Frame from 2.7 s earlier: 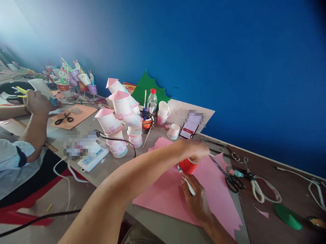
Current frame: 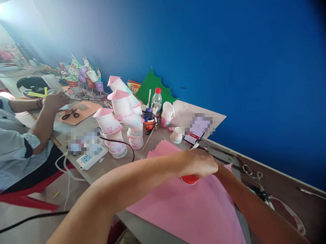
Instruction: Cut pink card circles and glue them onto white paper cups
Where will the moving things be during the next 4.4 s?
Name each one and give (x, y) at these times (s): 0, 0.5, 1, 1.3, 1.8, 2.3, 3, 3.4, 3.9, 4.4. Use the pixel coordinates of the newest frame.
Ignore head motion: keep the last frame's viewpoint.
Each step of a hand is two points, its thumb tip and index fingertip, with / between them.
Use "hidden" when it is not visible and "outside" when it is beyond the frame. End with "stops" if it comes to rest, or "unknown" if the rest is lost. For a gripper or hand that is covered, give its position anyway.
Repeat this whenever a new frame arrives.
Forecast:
red paper cup: hidden (189, 176) (189, 177) (190, 178) (200, 181) (195, 173) (233, 170) (226, 166) (232, 162) (224, 154)
white and teal pencil: hidden hidden hidden (216, 183) (239, 189) (204, 167) (250, 172) (241, 166) (249, 160) (239, 152)
pink card sheet with traced circles: (183, 203) (183, 203) (183, 203) (183, 203) (183, 203) (183, 203) (183, 203) (183, 203) (186, 196) (186, 195)

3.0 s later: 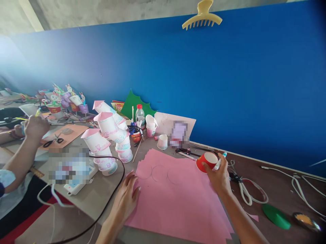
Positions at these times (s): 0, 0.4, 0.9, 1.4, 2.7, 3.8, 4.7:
red paper cup: (207, 162) (203, 160) (207, 156) (202, 152) (194, 150) (202, 148) (202, 148)
white and teal pencil: (220, 161) (215, 158) (219, 152) (212, 147) (199, 143) hidden hidden
pink card sheet with traced circles: (176, 199) (176, 199) (176, 196) (177, 195) (177, 194) (173, 185) (173, 185)
left hand: (137, 186)/(139, 177) (135, 185)/(137, 175) (138, 172)/(137, 168) (139, 171)/(140, 168) (141, 179)/(141, 177) (144, 177)/(144, 173) (143, 177)/(143, 173)
right hand: (205, 162)/(218, 153) (201, 159)/(211, 151) (207, 156)/(213, 147) (202, 150)/(207, 141) (188, 149)/(191, 140) unknown

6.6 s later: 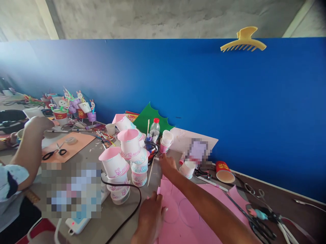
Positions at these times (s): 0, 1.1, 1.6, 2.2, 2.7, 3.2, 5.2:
small white paper cup: (187, 169) (187, 169) (189, 165) (182, 154) (183, 158) stops
left hand: (161, 207)/(161, 201) (177, 191)/(174, 186) (188, 165)/(182, 152) (186, 164)/(187, 156) (183, 161)/(184, 160) (182, 155)/(181, 154) unknown

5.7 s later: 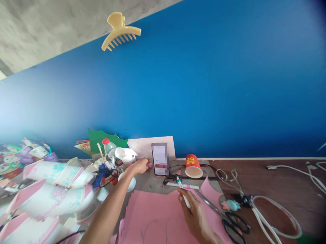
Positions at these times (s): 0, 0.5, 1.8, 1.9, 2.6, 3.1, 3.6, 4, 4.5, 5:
white and teal pencil: (183, 192) (182, 194) (172, 210) (173, 210) (162, 217) (144, 192) (144, 183) (144, 176) stops
small pink sharpener: (149, 165) (152, 194) (152, 198) (154, 198) (153, 194) (146, 175) (149, 169) (150, 165) stops
left hand: (149, 169)/(150, 166) (152, 196)/(154, 187) (150, 197)/(149, 191) (152, 199)/(152, 192) (153, 201)/(153, 193) (149, 174)/(148, 172) (153, 163)/(151, 159) (143, 179)/(143, 172) (120, 240)/(125, 231) (124, 242)/(129, 235)
right hand: (182, 196)/(176, 191) (189, 196)/(181, 193) (173, 215)/(168, 213) (173, 216)/(168, 214) (168, 240)/(155, 220) (171, 233)/(165, 210) (171, 230)/(163, 209) (172, 223)/(166, 207) (178, 208)/(172, 200) (203, 191)/(199, 187)

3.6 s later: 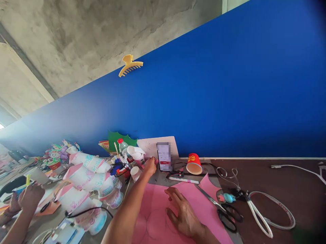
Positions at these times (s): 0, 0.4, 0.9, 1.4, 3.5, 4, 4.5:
black-handled scissors: (223, 210) (223, 210) (223, 210) (223, 210) (223, 210) (224, 209) (239, 216)
pink card sheet with traced circles: (166, 218) (166, 218) (166, 218) (166, 218) outside outside (127, 237)
left hand: (159, 160)/(157, 157) (149, 172)/(149, 166) (130, 215)/(134, 209) (134, 218)/(138, 214) (136, 235)/(137, 231) (131, 236)/(139, 223) (121, 211)/(125, 209)
right hand: (169, 209)/(163, 193) (171, 204)/(166, 192) (177, 195)/(172, 188) (200, 183)/(198, 181) (236, 211)/(225, 194) (233, 219)/(220, 202) (238, 218)/(225, 203)

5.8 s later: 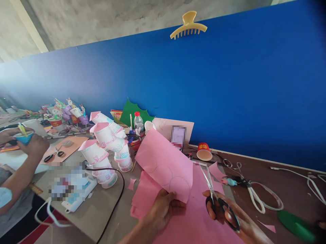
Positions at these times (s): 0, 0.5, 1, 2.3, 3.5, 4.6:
black-handled scissors: (216, 201) (213, 204) (207, 213) (203, 212) (202, 212) (203, 217)
pink card sheet with traced circles: (164, 164) (167, 163) (172, 164) (173, 171) (172, 171) (174, 172)
left hand: (178, 192)/(177, 193) (181, 192)/(179, 194) (181, 195)/(182, 198) (191, 202)/(192, 207) (189, 200)/(188, 207) (180, 195)/(177, 200)
right hand: (226, 210)/(206, 193) (214, 204)/(204, 199) (208, 216)/(196, 209) (200, 214)/(196, 222) (199, 214)/(198, 222) (199, 218)/(193, 214)

